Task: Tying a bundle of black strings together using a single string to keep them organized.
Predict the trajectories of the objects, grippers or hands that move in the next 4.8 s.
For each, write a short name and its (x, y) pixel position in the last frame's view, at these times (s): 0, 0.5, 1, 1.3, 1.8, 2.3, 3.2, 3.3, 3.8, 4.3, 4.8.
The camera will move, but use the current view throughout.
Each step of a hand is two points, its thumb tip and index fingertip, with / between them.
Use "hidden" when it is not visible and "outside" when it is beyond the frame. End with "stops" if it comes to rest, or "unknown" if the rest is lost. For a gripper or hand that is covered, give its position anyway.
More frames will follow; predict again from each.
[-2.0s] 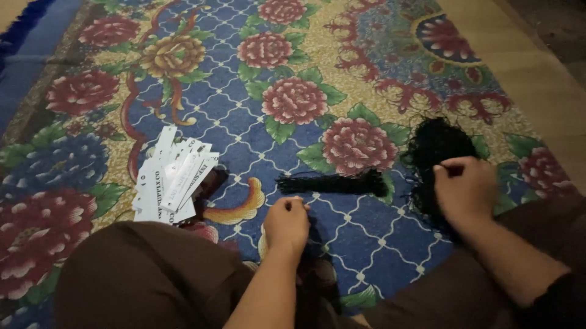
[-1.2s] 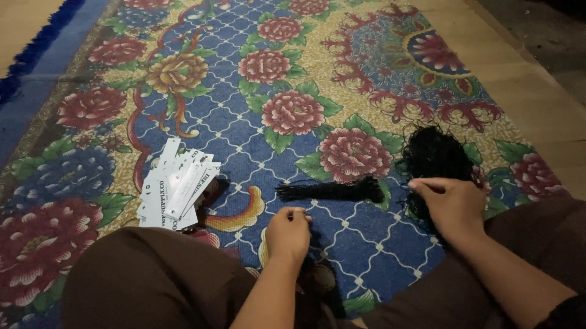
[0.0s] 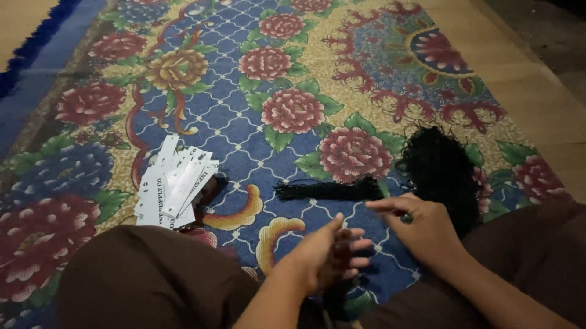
single black string: (364, 214) (357, 231) (363, 227) (367, 224) (373, 221) (366, 222) (399, 205) (404, 204) (405, 206) (400, 207) (368, 226)
left hand: (337, 216)/(364, 234) (345, 217)/(358, 230) (364, 236)/(366, 245) (362, 235)/(370, 245) (348, 243)/(353, 236) (352, 208)/(363, 209) (383, 192)/(393, 200) (394, 195)/(404, 206) (394, 221)/(396, 226) (358, 224)/(367, 233) (352, 205)/(369, 205)
right hand: (385, 220)/(373, 206) (369, 236)/(357, 223) (365, 261)/(358, 255) (366, 260)/(359, 254) (368, 255)/(364, 250) (380, 235)/(376, 230) (413, 214)/(412, 212) (421, 208)/(419, 207) (421, 190)/(416, 183) (453, 184)/(449, 178) (380, 229)/(361, 238)

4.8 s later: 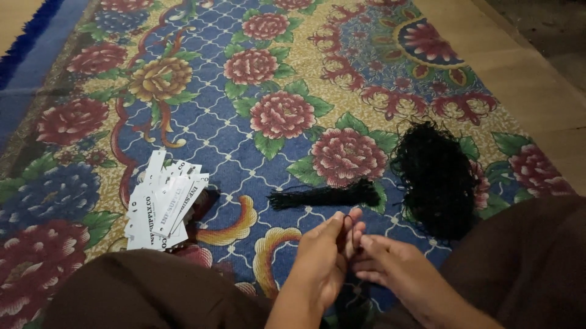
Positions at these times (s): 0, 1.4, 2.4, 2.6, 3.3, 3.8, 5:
single black string: (355, 238) (325, 189) hidden hidden hidden hidden hidden
left hand: (338, 216)/(355, 215) (281, 198)/(281, 201) (321, 236)/(328, 238) (319, 249)/(341, 252) (288, 169)/(302, 169) (299, 197)/(313, 204) (308, 212)/(325, 219)
right hand: (367, 240)/(350, 250) (375, 189)/(373, 180) (383, 210)/(382, 201) (386, 207)/(385, 200) (395, 201)/(396, 194) (404, 195)/(404, 185) (448, 178)/(450, 179)

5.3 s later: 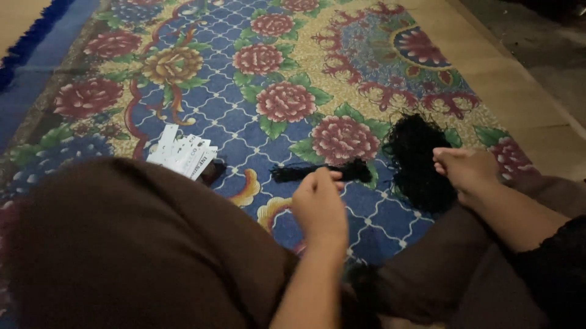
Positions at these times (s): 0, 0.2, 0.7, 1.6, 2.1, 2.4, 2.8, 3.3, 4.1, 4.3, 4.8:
single black string: hidden hidden (419, 160) (409, 171) (415, 169) (402, 173) (370, 163) (319, 158) (317, 159) hidden hidden
left hand: (321, 174)/(341, 178) (388, 180)/(405, 186) (318, 197)/(334, 203) (332, 189)/(345, 193) (414, 158)/(426, 172) (370, 159)/(389, 160) (309, 160)/(321, 162) (271, 166)/(267, 169) (276, 170)/(265, 174) (278, 165)/(267, 172) (279, 160)/(273, 164)
right hand: (440, 156)/(437, 158) (436, 154)/(435, 154) (430, 150)/(431, 150) (420, 168)/(422, 164) (406, 179)/(404, 177) (427, 176)/(427, 175) (424, 167)/(421, 165) (367, 166)/(366, 159) (365, 170)/(368, 163) (371, 174)/(373, 164) (419, 163)/(419, 154)

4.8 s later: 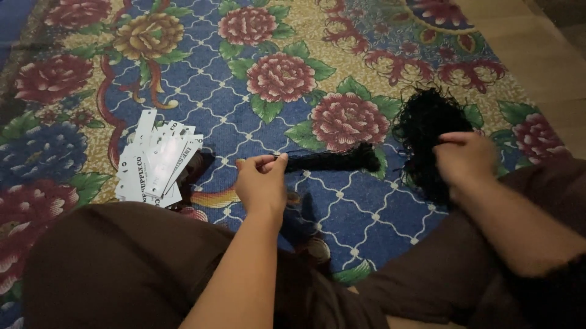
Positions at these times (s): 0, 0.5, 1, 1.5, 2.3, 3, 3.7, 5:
single black string: hidden hidden hidden hidden (399, 166) (374, 188) (354, 189) (324, 153)
left hand: (280, 158)/(274, 161) (283, 159)/(279, 163) (284, 161)/(280, 166) (287, 161)/(283, 166) (340, 167)/(349, 181) (368, 186)/(368, 188) (329, 184)/(337, 181) (270, 159)/(271, 158)
right hand: (441, 153)/(441, 142) (437, 156)/(442, 157) (453, 142)/(440, 158) (448, 140)/(446, 141) (414, 160)/(410, 155) (377, 197)/(376, 187) (372, 197)/(368, 189) (376, 155)/(376, 149)

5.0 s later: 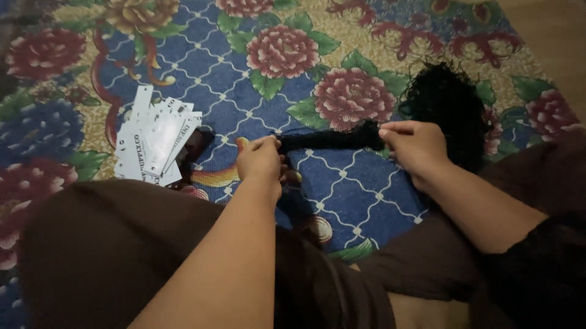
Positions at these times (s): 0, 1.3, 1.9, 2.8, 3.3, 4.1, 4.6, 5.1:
left hand: (274, 141)/(275, 140) (283, 133)/(275, 133) (315, 143)/(309, 143) (327, 147)/(323, 147) (316, 146)/(313, 147) (342, 136)/(339, 137) (346, 160)/(343, 167) (332, 163)/(333, 168)
right hand: (383, 135)/(383, 129) (386, 151)/(387, 142) (389, 154)/(388, 147) (409, 145)/(404, 135) (442, 146)/(440, 140) (430, 137)/(429, 139) (428, 135)/(431, 136) (438, 145)/(439, 135)

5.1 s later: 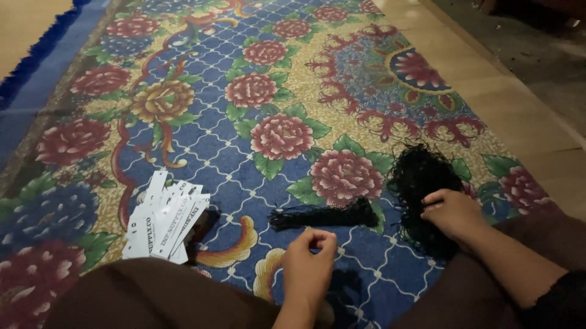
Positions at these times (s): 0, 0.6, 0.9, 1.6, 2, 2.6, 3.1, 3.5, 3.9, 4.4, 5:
single black string: hidden hidden hidden hidden (431, 231) (441, 234) (405, 225) (350, 213) (323, 205) (323, 202) (328, 200)
left hand: (330, 241)/(331, 245) (325, 241)/(325, 241) (325, 230)/(324, 230) (328, 229)/(329, 232) (409, 230)/(431, 249) (431, 227)/(434, 227) (360, 217)/(368, 219) (287, 208)/(295, 209) (272, 208)/(267, 211) (273, 212)/(271, 212) (284, 213)/(273, 215)
right hand: (427, 217)/(427, 206) (421, 212)/(424, 210) (428, 197)/(424, 190) (453, 190)/(453, 180) (443, 226)/(446, 215) (452, 248)/(453, 229) (449, 241)/(450, 234) (409, 221)/(410, 214) (376, 208)/(381, 198) (373, 203)/(376, 194) (373, 202)/(378, 195)

